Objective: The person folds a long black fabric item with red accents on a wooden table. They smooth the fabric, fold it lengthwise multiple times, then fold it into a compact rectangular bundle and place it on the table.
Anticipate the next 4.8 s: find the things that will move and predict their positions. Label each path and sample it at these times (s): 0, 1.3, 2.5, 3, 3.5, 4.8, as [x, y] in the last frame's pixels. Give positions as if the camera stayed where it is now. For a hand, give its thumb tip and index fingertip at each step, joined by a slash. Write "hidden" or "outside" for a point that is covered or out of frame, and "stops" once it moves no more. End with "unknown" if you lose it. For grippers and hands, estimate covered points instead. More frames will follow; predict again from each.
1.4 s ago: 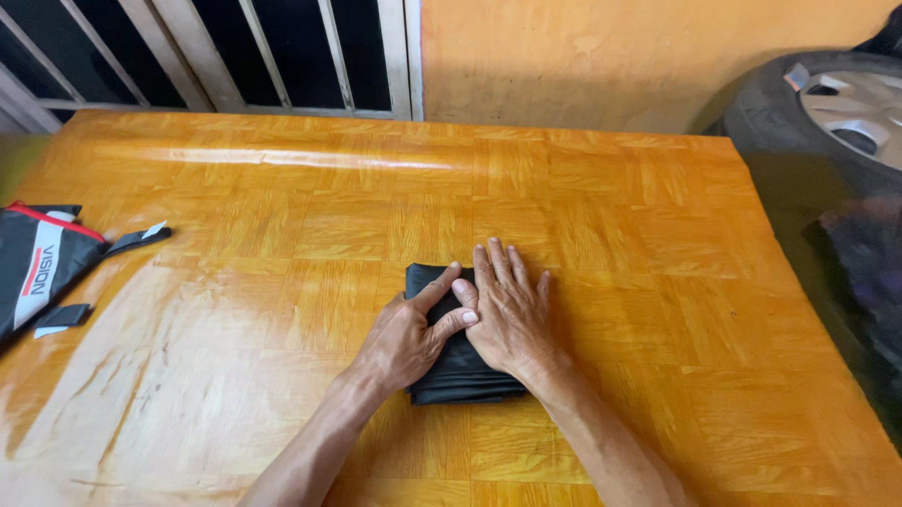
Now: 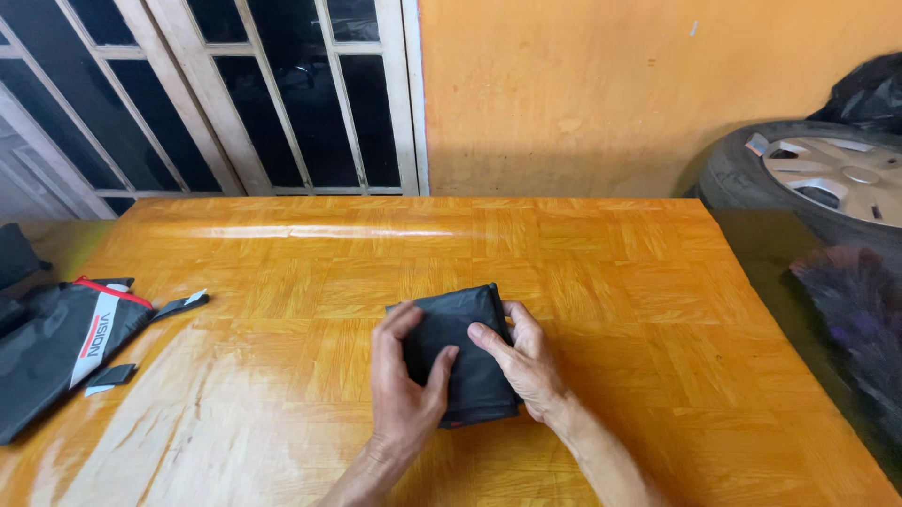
folded black fabric bundle: [459, 355] [458, 379] [434, 370] [429, 370] [436, 371] hidden
black VISION pouch with red zipper: [68, 345] [68, 345] [68, 345] [68, 345] [68, 345] [35, 361]
left hand: [449, 350]/[412, 311] [441, 330]/[409, 292] [425, 354]/[402, 315] [425, 361]/[393, 315] [428, 360]/[399, 319] [188, 331]/[132, 327]
right hand: [473, 328]/[479, 316] [466, 310]/[489, 345] [434, 302]/[462, 328] stops

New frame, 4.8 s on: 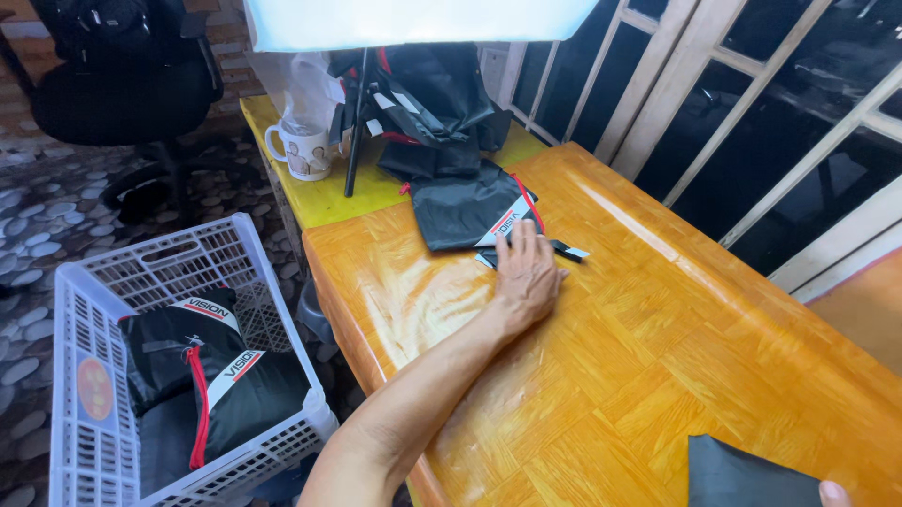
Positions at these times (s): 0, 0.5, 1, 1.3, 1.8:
black VISION pouch with red zipper: [472, 210] [455, 267] [437, 296] stops
black pouch with red zipper: hidden [472, 206] [472, 206] [474, 212] [591, 215]
left hand: [567, 274]/[540, 239] [537, 309]/[508, 304] [531, 323]/[505, 292] [483, 252]/[489, 246] [560, 278]/[560, 283]

